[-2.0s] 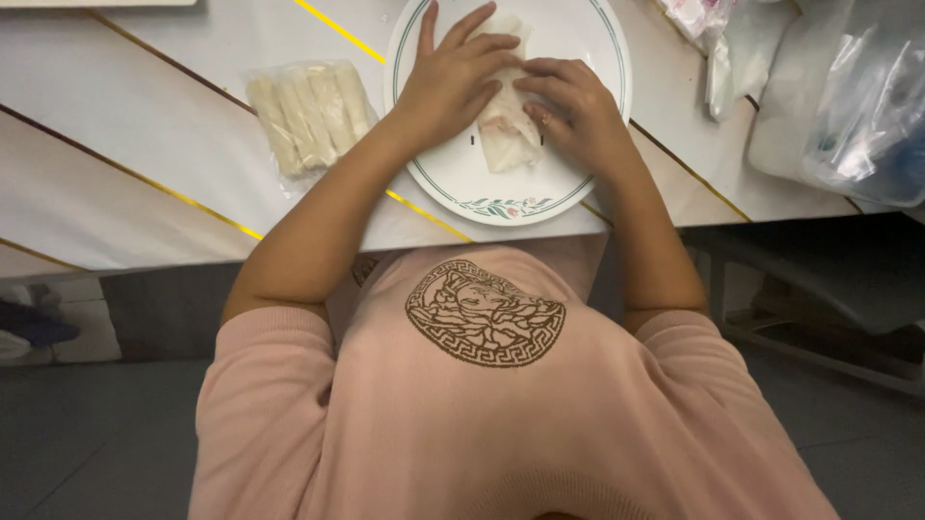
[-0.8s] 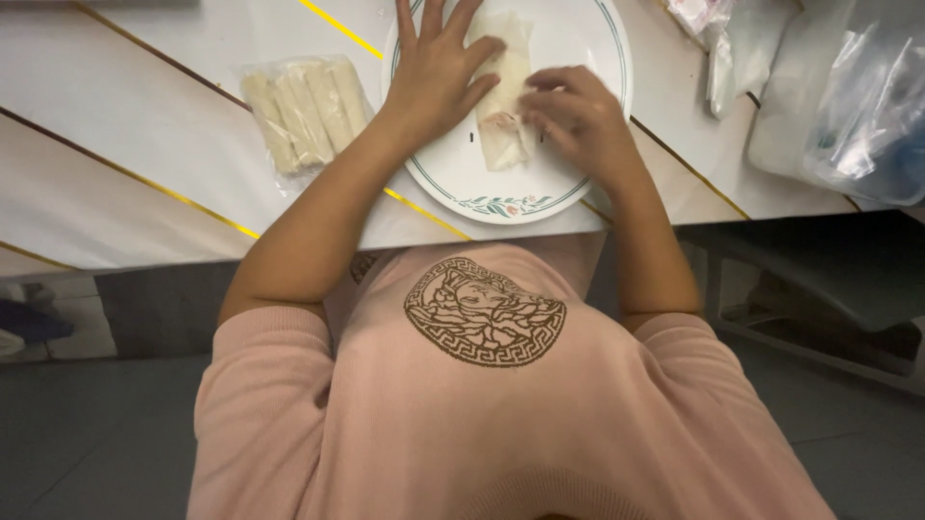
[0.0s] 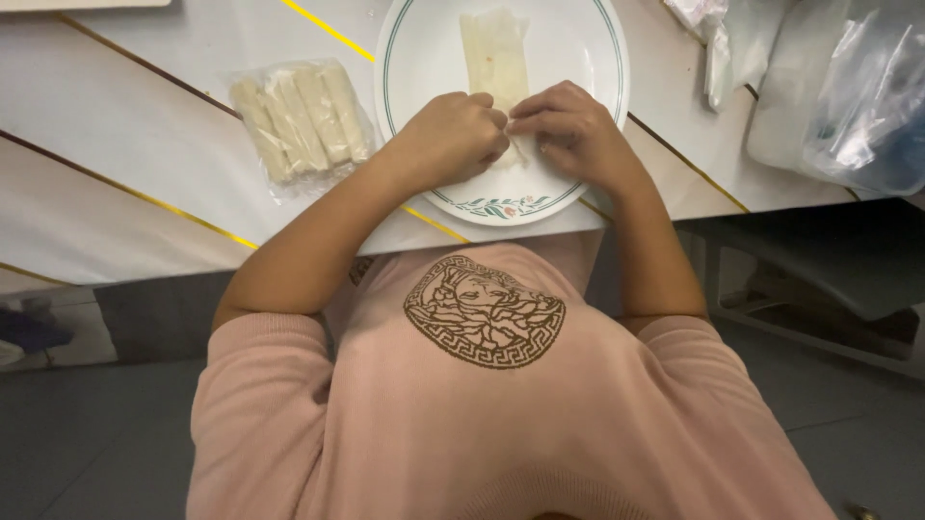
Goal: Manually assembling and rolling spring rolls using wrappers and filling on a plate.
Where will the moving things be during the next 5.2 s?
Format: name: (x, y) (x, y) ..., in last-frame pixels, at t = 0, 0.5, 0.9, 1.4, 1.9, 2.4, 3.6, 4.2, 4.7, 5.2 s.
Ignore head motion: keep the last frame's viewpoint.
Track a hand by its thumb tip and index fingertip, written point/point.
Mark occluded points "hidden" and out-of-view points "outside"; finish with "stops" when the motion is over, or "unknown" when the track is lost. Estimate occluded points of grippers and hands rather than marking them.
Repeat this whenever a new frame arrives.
spring roll in thin white wrapper: (497, 84) (496, 75) (497, 73) (498, 76) (499, 72) (503, 66) (503, 65) (504, 71) (497, 67) (502, 79)
left hand: (487, 147)/(476, 152) (492, 103)/(484, 81) (493, 120)/(479, 115) (497, 114)/(489, 77) (502, 123)/(486, 121) (495, 119)/(489, 110) (498, 103)/(476, 94) (486, 111)/(486, 91) (485, 96)/(482, 101) (487, 81)/(491, 74)
right hand: (544, 133)/(513, 127) (519, 122)/(519, 112) (520, 98)/(524, 106) (513, 99)/(519, 84) (532, 85)/(529, 78) (514, 117)/(514, 107) (519, 96)/(509, 88) (509, 104)/(509, 92) (507, 102)/(505, 91) (508, 105)/(500, 92)

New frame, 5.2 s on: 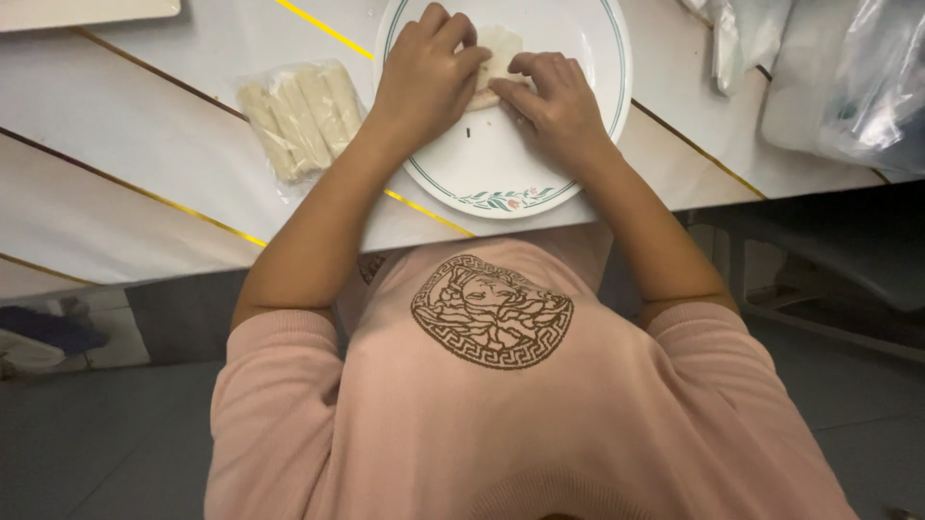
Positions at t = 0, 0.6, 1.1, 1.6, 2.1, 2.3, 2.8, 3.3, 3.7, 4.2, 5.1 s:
spring roll in thin white wrapper: (496, 66) (498, 62) (496, 64) (498, 64) (505, 64) (507, 66) (501, 68) (497, 62) (497, 67) (492, 61) (507, 46)
left hand: (481, 69)/(485, 62) (491, 90)/(479, 77) (481, 92)/(483, 86) (478, 87)/(487, 81) (478, 81)/(481, 85) (478, 84)/(478, 89) (475, 85)/(488, 83) (484, 63)/(474, 68) (487, 66)/(479, 69) (484, 66)/(479, 57) (486, 59)/(500, 38)
right hand: (503, 92)/(494, 79) (505, 86)/(501, 80) (505, 88)/(506, 85) (506, 92)/(506, 68) (531, 64)/(526, 41) (540, 55)/(538, 40) (528, 59)/(516, 25) (509, 70)/(500, 62) (506, 73)/(512, 66) (503, 66)/(499, 54) (514, 64)/(525, 26)

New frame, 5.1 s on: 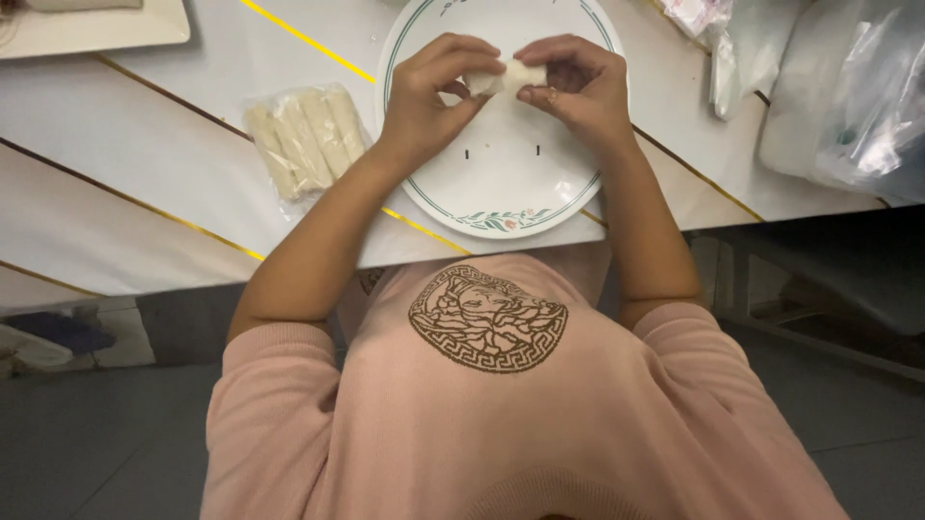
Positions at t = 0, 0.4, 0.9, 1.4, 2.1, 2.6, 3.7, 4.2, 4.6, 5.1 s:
spring roll in thin white wrapper: (509, 78) (516, 70) (507, 67) (510, 64) (512, 70) (507, 79) (508, 105) (504, 102) (503, 100) (494, 100)
left hand: (488, 90)/(502, 73) (500, 78)/(502, 63) (496, 71)/(494, 34) (500, 80)/(496, 53) (503, 83)/(499, 64) (496, 73)/(488, 72) (525, 120)/(519, 79) (501, 87)/(499, 78) (498, 78)/(489, 55) (482, 71)/(485, 71)
right hand: (515, 94)/(527, 59) (522, 93)/(525, 58) (516, 95)/(537, 26) (521, 87)/(530, 43) (520, 87)/(534, 39) (519, 83)/(541, 22) (508, 105)/(515, 37) (498, 115)/(514, 41) (504, 107)/(523, 40) (500, 111)/(516, 52)

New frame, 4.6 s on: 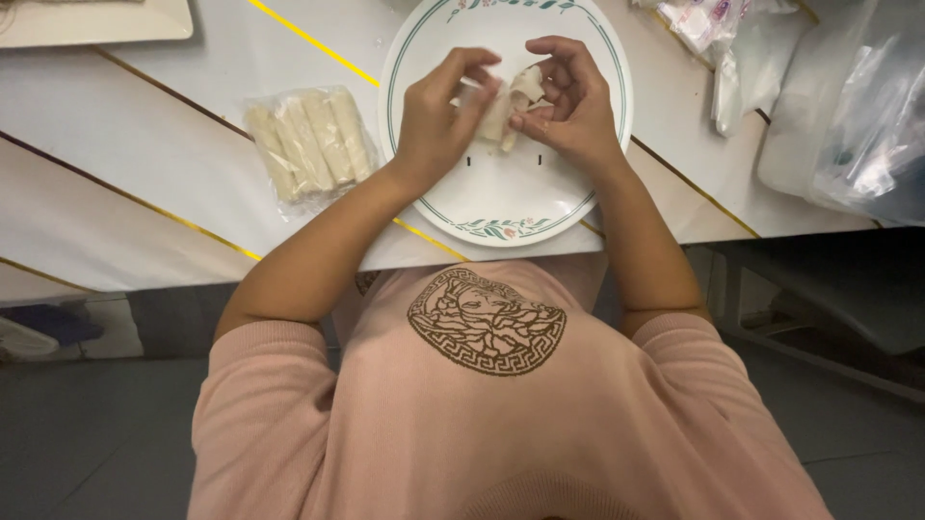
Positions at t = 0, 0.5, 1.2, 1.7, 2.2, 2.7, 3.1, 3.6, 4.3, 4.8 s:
left hand: (504, 89)/(497, 65) (489, 80)/(491, 80) (487, 70)/(492, 77) (503, 92)/(488, 77) (501, 89)/(495, 76) (491, 90)/(490, 95) (493, 89)/(485, 105) (496, 86)/(480, 108) (494, 120)/(504, 103) (510, 107)/(489, 90)
right hand: (509, 117)/(531, 51) (505, 121)/(523, 63) (508, 117)/(526, 76) (522, 108)/(527, 71) (502, 116)/(523, 72) (533, 98)/(533, 73) (513, 101)/(523, 76) (524, 92)/(520, 78) (536, 93)/(524, 80) (515, 109)/(528, 79)

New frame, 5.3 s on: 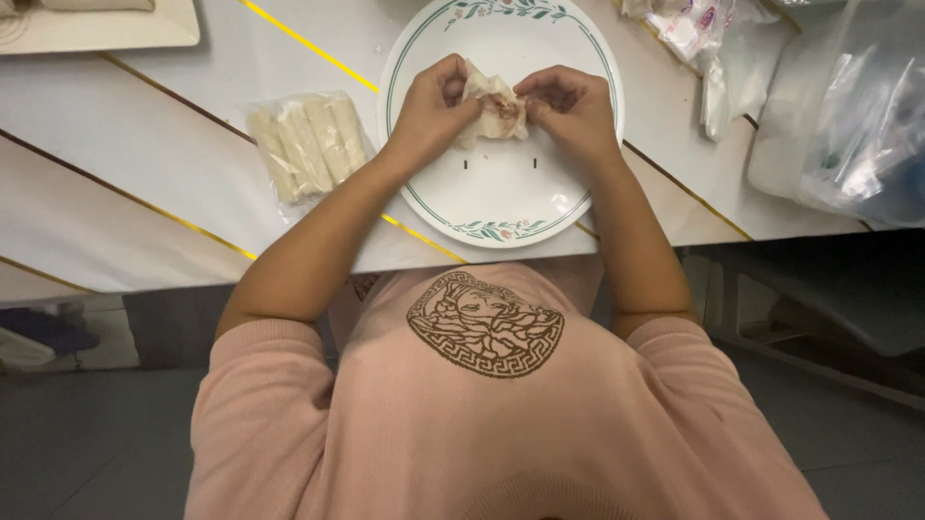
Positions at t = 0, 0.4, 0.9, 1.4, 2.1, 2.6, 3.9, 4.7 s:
spring roll in thin white wrapper: (494, 108) (495, 120) (498, 123) (493, 139) (497, 127) (484, 84) (497, 101) (524, 93)
lump of meat filling: (504, 108) (510, 119) (517, 132) (521, 125) (530, 102) (502, 75) hidden hidden
left hand: (483, 104)/(475, 96) (503, 111)/(486, 105) (485, 106)/(488, 104) (515, 116)/(502, 106) (507, 101)/(503, 102) (476, 64)/(467, 66) (510, 122)/(513, 59) (517, 114)/(516, 68)
right hand: (528, 105)/(518, 91) (506, 117)/(510, 91) (522, 112)/(515, 108) (521, 98)/(527, 86) (512, 120)/(515, 94) (547, 84)/(544, 76) (525, 101)/(525, 83) (546, 100)/(553, 81)

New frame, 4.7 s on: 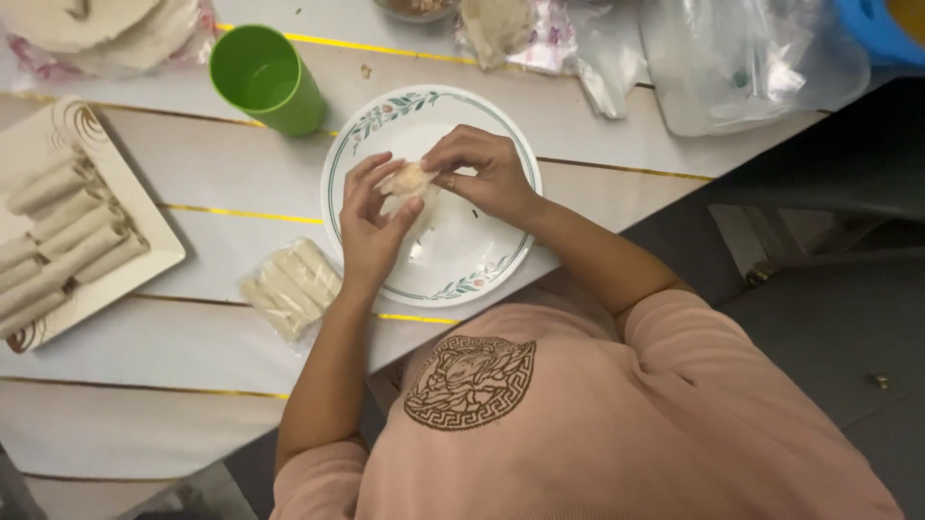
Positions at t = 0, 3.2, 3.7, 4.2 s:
left hand: (417, 197)/(398, 167) (379, 173)/(377, 153) (380, 179)/(375, 155) (378, 181)/(374, 161)

